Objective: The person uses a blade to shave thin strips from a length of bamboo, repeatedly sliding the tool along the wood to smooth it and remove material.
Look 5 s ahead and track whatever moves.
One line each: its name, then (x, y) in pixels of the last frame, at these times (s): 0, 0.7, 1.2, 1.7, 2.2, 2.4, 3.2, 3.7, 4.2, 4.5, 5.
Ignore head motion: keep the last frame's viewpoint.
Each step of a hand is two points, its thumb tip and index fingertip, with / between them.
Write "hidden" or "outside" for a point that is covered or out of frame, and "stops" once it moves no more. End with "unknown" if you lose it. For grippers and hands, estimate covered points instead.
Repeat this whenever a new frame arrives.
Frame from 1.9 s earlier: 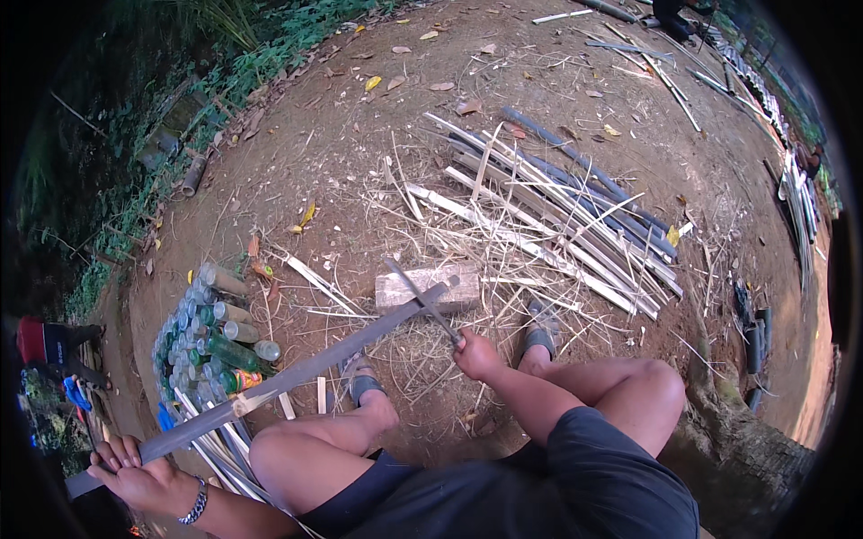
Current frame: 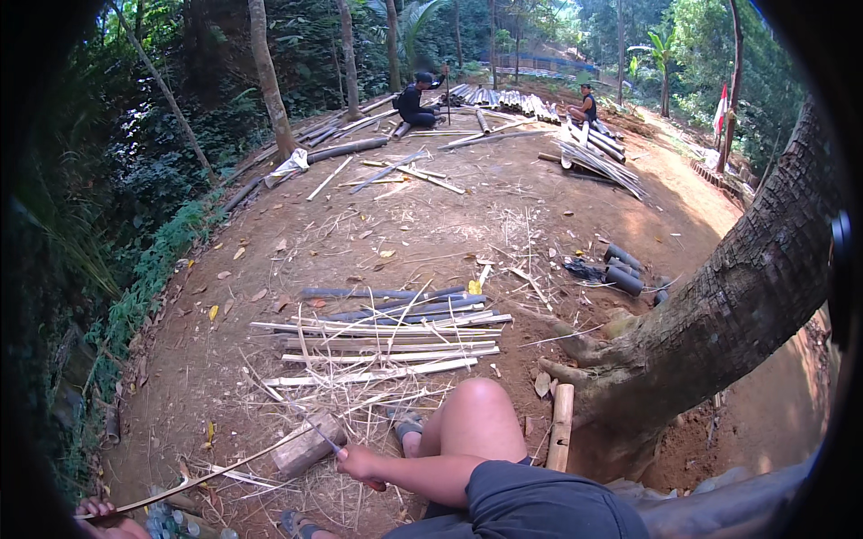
long flat bamboo strip: (209, 476) outside outside outside outside (224, 538) (223, 531) (225, 532) (218, 523) (217, 518) (217, 510)
machete with orange-brown handle: (328, 439) (269, 484) (232, 513) (266, 491) (278, 478) (285, 473) (331, 441) (290, 466) (307, 454) (290, 460) (340, 426)
right hand: (337, 468)/(345, 463) (325, 510)/(321, 497) (310, 530)/(302, 519) (329, 513)/(325, 503) (336, 501)/(334, 493) (341, 492)/(338, 485) (364, 459)/(365, 455) (338, 476)/(337, 473) (348, 461)/(350, 458) (343, 465)/(339, 459) (365, 447)/(369, 444)

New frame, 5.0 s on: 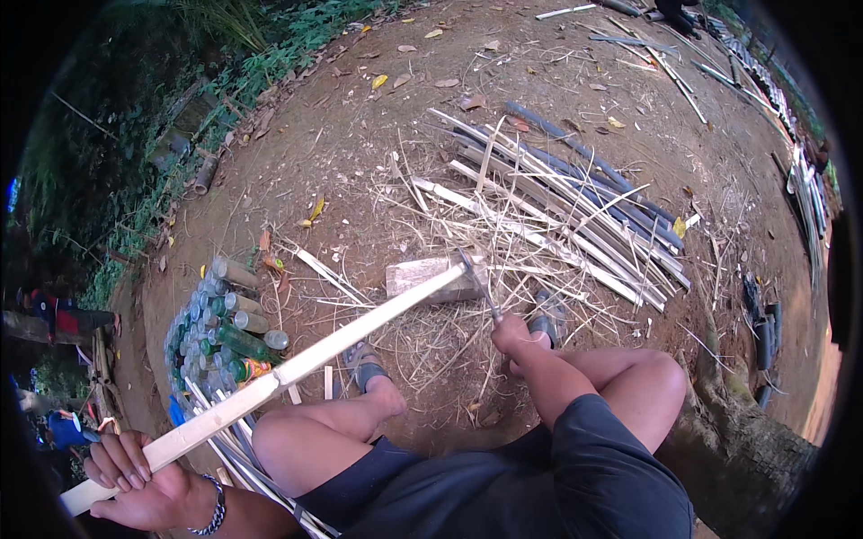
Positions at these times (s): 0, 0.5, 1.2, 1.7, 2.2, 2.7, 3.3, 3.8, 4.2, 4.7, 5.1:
long flat bamboo strip: (280, 377) (275, 380) (263, 446) (268, 483) (276, 460) (278, 423) (281, 392) (284, 376) (283, 378) (265, 385) (269, 428)
machete with orange-brown handle: (480, 286) (478, 288) (305, 361) (373, 345) (345, 356) (361, 339) (438, 291) (403, 292) (431, 280) (483, 269) (311, 357)
right hand: (494, 327)/(498, 324) (494, 327)/(501, 325) (397, 413)/(400, 396) (434, 403)/(437, 389) (420, 414)/(420, 400) (429, 384)/(430, 369) (468, 346)/(470, 339) (457, 334)/(460, 326) (479, 314)/(485, 313) (488, 311)/(495, 322) (400, 410)/(401, 393)

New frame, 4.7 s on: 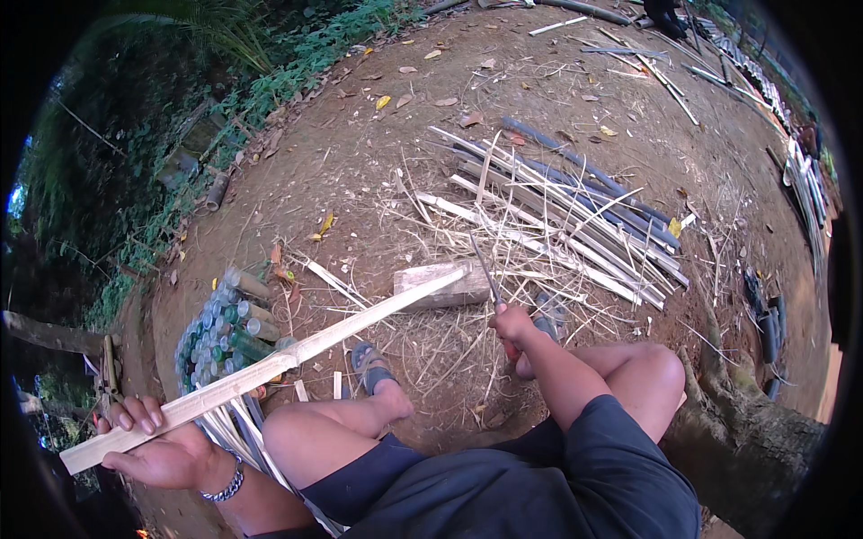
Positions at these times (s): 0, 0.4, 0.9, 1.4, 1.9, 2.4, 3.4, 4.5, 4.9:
long flat bamboo strip: (280, 361) (282, 400) (287, 439) (287, 437) (283, 431) (295, 421) (292, 364) (259, 360) (243, 385)
machete with orange-brown handle: (487, 274) (323, 344) (333, 360) (347, 368) (388, 341) (360, 347) (494, 288) (484, 273) (351, 298)
left hand: (100, 460)/(108, 418) (128, 499)/(144, 473) (157, 534)/(181, 516) (154, 533)/(179, 517) (152, 532)/(175, 514) (147, 533)/(170, 515) (100, 450)/(124, 445) (114, 439)/(130, 424) (115, 460)/(123, 431)
right hand: (491, 313)/(499, 324) (407, 396)/(408, 381) (418, 414)/(417, 398) (431, 411)/(428, 393) (453, 403)/(455, 391) (440, 396)/(442, 385) (515, 322)/(518, 319) (494, 318)/(502, 324) (413, 367)/(421, 358)

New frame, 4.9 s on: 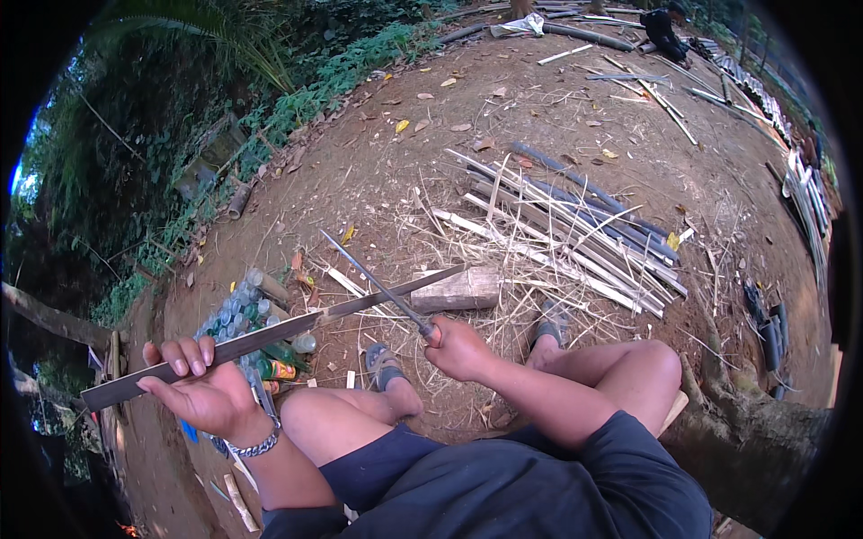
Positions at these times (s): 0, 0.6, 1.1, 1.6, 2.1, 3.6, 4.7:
long flat bamboo strip: (286, 329) (291, 340) (298, 336) (301, 325) (303, 313) (306, 309) (444, 261)
machete with orange-brown handle: (379, 283) (399, 288) (451, 291) (426, 287) (426, 283) (472, 279) (600, 213)
left hand: (140, 385)/(158, 357) (140, 401)/(174, 388) (143, 398)/(178, 392) (134, 380)/(168, 377) (128, 360)/(155, 358) (126, 342)/(151, 343) (239, 351)/(262, 334)
right hand: (430, 347)/(437, 340) (444, 337)/(447, 329) (479, 329)/(483, 324) (465, 325)/(467, 321) (468, 320)/(473, 317) (497, 303)/(503, 308) (539, 215)/(543, 217)

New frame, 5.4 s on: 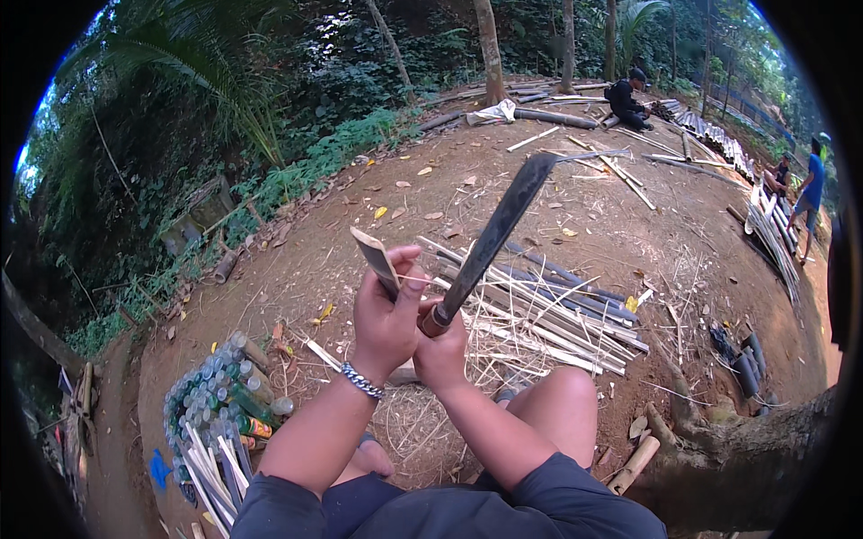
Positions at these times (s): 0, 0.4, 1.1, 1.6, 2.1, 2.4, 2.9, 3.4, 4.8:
long flat bamboo strip: (387, 274) (285, 342) (278, 378) (281, 396) (303, 425) (310, 422) (304, 422) (304, 414) (308, 375)
machete with orange-brown handle: (491, 239) (504, 236) (431, 322) (385, 363) (374, 376) (383, 380) (328, 416) (399, 372) (439, 367)
left hand: (419, 274)/(412, 253) (197, 321)/(209, 314) (131, 389)/(144, 343) (118, 442)/(152, 403) (153, 508)/(176, 469) (160, 510)/(185, 470) (154, 512)/(180, 470) (153, 493)/(186, 455) (108, 401)/(147, 385)
right hand: (402, 321)/(423, 306) (450, 307)/(458, 300) (440, 390)/(452, 383) (412, 426)/(423, 410) (414, 432)/(416, 422) (420, 438)/(424, 425) (406, 453)/(407, 438) (427, 413)/(434, 407) (471, 396)/(474, 394)

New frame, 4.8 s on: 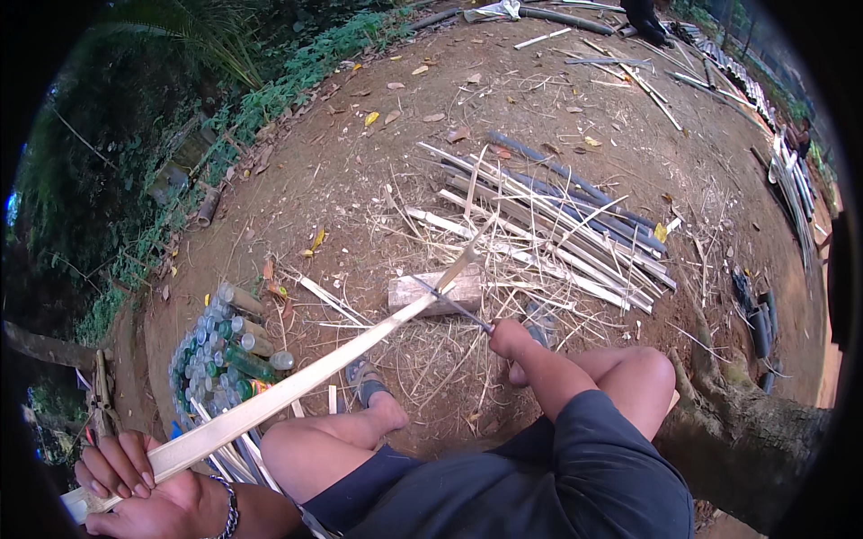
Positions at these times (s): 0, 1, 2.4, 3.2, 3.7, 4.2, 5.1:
long flat bamboo strip: (283, 392) (279, 381) (294, 413) (302, 383) (284, 388) (271, 422) (280, 440)
machete with orange-brown handle: (452, 303) (460, 290) (430, 310) (449, 305) (473, 307) (311, 363) (327, 360)
right hand: (490, 339)/(493, 334) (482, 328)/(489, 331) (465, 360)/(469, 353) (478, 347)/(482, 347) (489, 344)/(496, 346) (398, 419)/(402, 403) (429, 400)/(428, 388)

